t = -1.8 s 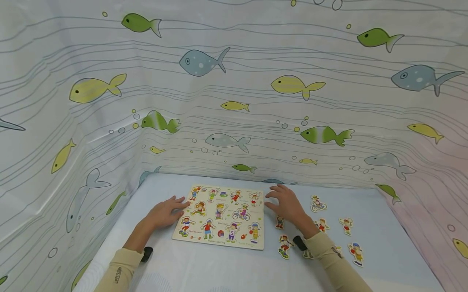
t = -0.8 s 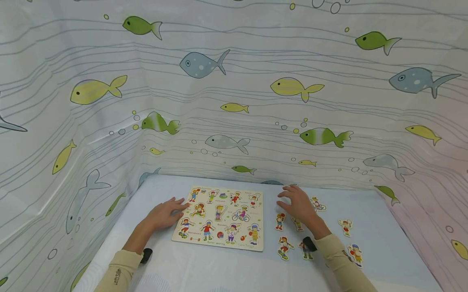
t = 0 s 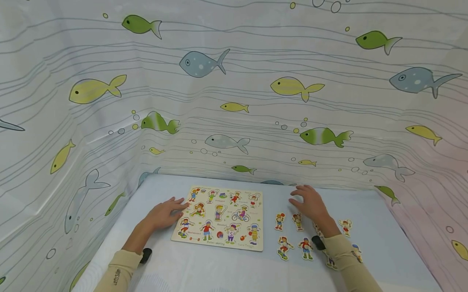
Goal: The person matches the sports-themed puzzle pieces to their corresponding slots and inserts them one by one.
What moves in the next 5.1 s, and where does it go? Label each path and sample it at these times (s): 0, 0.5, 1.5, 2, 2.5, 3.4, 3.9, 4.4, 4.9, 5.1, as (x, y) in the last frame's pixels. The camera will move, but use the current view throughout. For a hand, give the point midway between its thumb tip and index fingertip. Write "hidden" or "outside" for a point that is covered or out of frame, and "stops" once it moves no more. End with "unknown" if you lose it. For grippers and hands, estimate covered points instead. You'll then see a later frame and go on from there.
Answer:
girl on bicycle puzzle piece: hidden hidden (317, 205) (317, 205) (318, 205) (305, 205) (297, 204) (284, 202) (271, 203) (266, 204)
right hand: (287, 199) (294, 196) (309, 200) (311, 205) (314, 208) (303, 207) (295, 205) (282, 204) (267, 205) (263, 206)

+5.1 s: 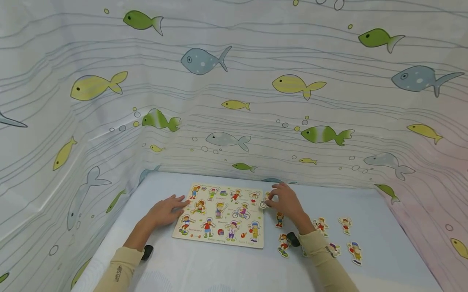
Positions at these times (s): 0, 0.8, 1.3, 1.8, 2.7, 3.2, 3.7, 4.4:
girl on bicycle puzzle piece: (267, 202) (249, 210) (243, 211) stops
right hand: (264, 204) (247, 211) (240, 213) (238, 214) (240, 212) (247, 211) (256, 212) (269, 216)

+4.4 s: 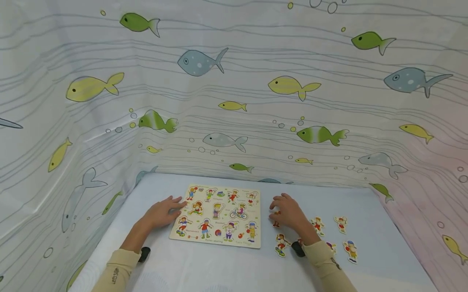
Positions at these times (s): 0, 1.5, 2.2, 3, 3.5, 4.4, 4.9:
basketball player puzzle piece: (276, 221) (278, 216) (266, 212) (244, 206) (232, 200) (211, 194) (203, 193)
right hand: (266, 216) (272, 219) (261, 212) (240, 204) (227, 200) (206, 195) (196, 194)

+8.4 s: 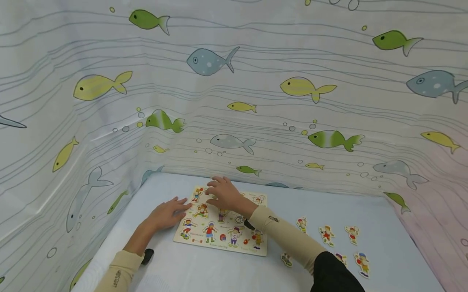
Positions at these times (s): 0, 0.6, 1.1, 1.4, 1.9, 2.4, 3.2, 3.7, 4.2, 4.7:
right hand: (202, 200) (220, 207) (237, 209) (249, 211) (269, 213) (284, 221) (298, 229) (299, 228) (298, 227) (292, 222)

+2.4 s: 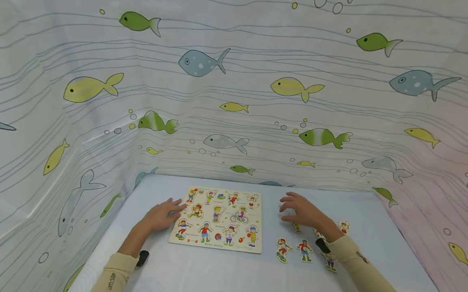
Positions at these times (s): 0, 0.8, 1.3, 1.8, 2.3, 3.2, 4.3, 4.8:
green-shirted player puzzle piece: (296, 226) (296, 226) (297, 224) (296, 223) (289, 219) (267, 206) (231, 196) (219, 194)
right hand: (278, 218) (292, 226) (292, 225) (292, 224) (285, 219) (263, 207) (225, 195) (213, 195)

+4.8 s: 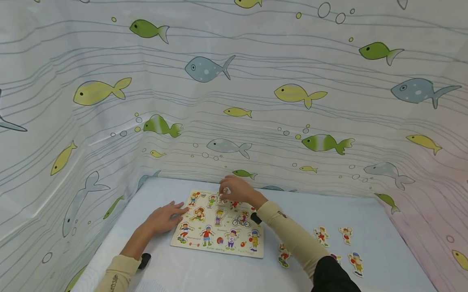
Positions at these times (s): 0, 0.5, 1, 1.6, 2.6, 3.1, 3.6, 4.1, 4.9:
green-shirted player puzzle piece: (222, 197) (213, 200) stops
right hand: (215, 198) (209, 198) (207, 201) (205, 202) (213, 201) (224, 203) (231, 209) (243, 212) (265, 211)

